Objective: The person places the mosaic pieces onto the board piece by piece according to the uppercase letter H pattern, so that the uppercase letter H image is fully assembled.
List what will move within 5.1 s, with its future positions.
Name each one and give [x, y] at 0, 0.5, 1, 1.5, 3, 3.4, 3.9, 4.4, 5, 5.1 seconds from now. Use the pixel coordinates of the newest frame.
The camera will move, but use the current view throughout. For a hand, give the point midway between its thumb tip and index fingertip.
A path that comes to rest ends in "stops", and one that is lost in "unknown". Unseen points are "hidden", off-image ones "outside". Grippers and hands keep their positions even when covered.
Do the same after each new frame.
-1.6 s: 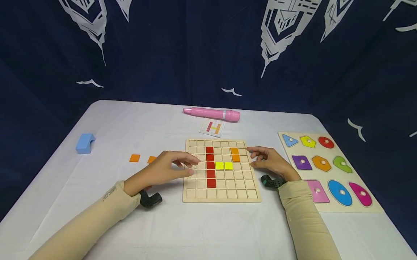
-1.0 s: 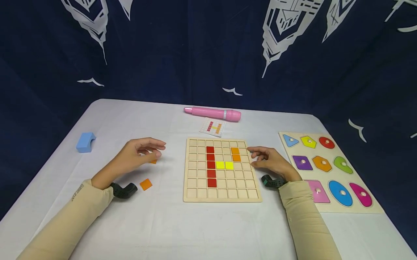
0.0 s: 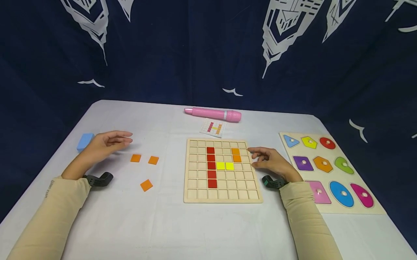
orange square mosaic tile: [136, 158] [136, 158] [136, 158] [138, 156] [186, 157] [201, 160] [223, 165] [239, 168] stops
left hand: [135, 139] [139, 153] [139, 160] [141, 157] [188, 159] [202, 161] [226, 165] [243, 169] [245, 164] [244, 165]

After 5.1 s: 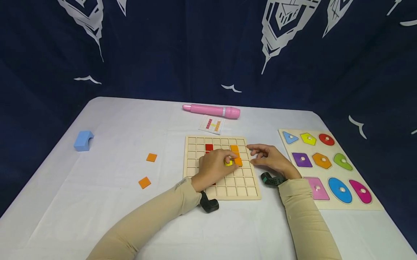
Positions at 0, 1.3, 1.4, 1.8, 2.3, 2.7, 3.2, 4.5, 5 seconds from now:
left hand: [243, 162] [245, 164] [246, 166] [239, 176] [198, 166] [174, 155] [171, 153] [153, 153] [153, 157]

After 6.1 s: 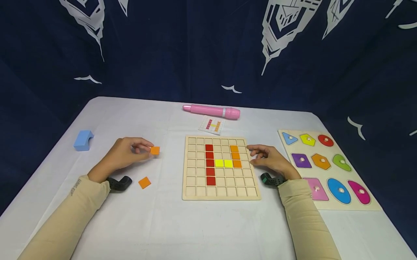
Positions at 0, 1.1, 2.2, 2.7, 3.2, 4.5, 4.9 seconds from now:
orange square mosaic tile: [155, 151] [192, 159] [239, 166] [240, 167] [239, 171] stops
left hand: [155, 152] [193, 160] [240, 167] [242, 167] [241, 171] [237, 170] [214, 170]

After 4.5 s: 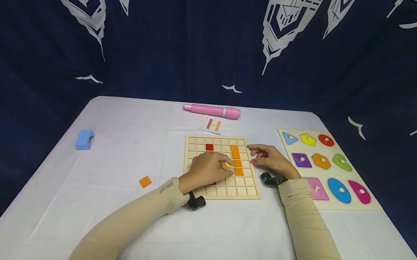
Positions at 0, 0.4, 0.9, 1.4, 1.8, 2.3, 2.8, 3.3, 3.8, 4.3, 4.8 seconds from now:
orange square mosaic tile: [145, 181] [145, 181] [145, 181] [145, 181] [145, 181] [145, 181] [145, 181] [145, 181] [147, 180] [159, 168] [178, 162]
left hand: [237, 169] [215, 170] [168, 158] [163, 158] [159, 161] [151, 169] [148, 178] [149, 181] [149, 180] [162, 170] [179, 164]

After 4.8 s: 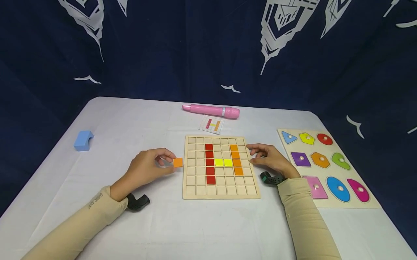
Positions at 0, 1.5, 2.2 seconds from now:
orange square mosaic tile: [178, 162] [232, 172] [240, 175]
left hand: [179, 164] [233, 174] [242, 177]

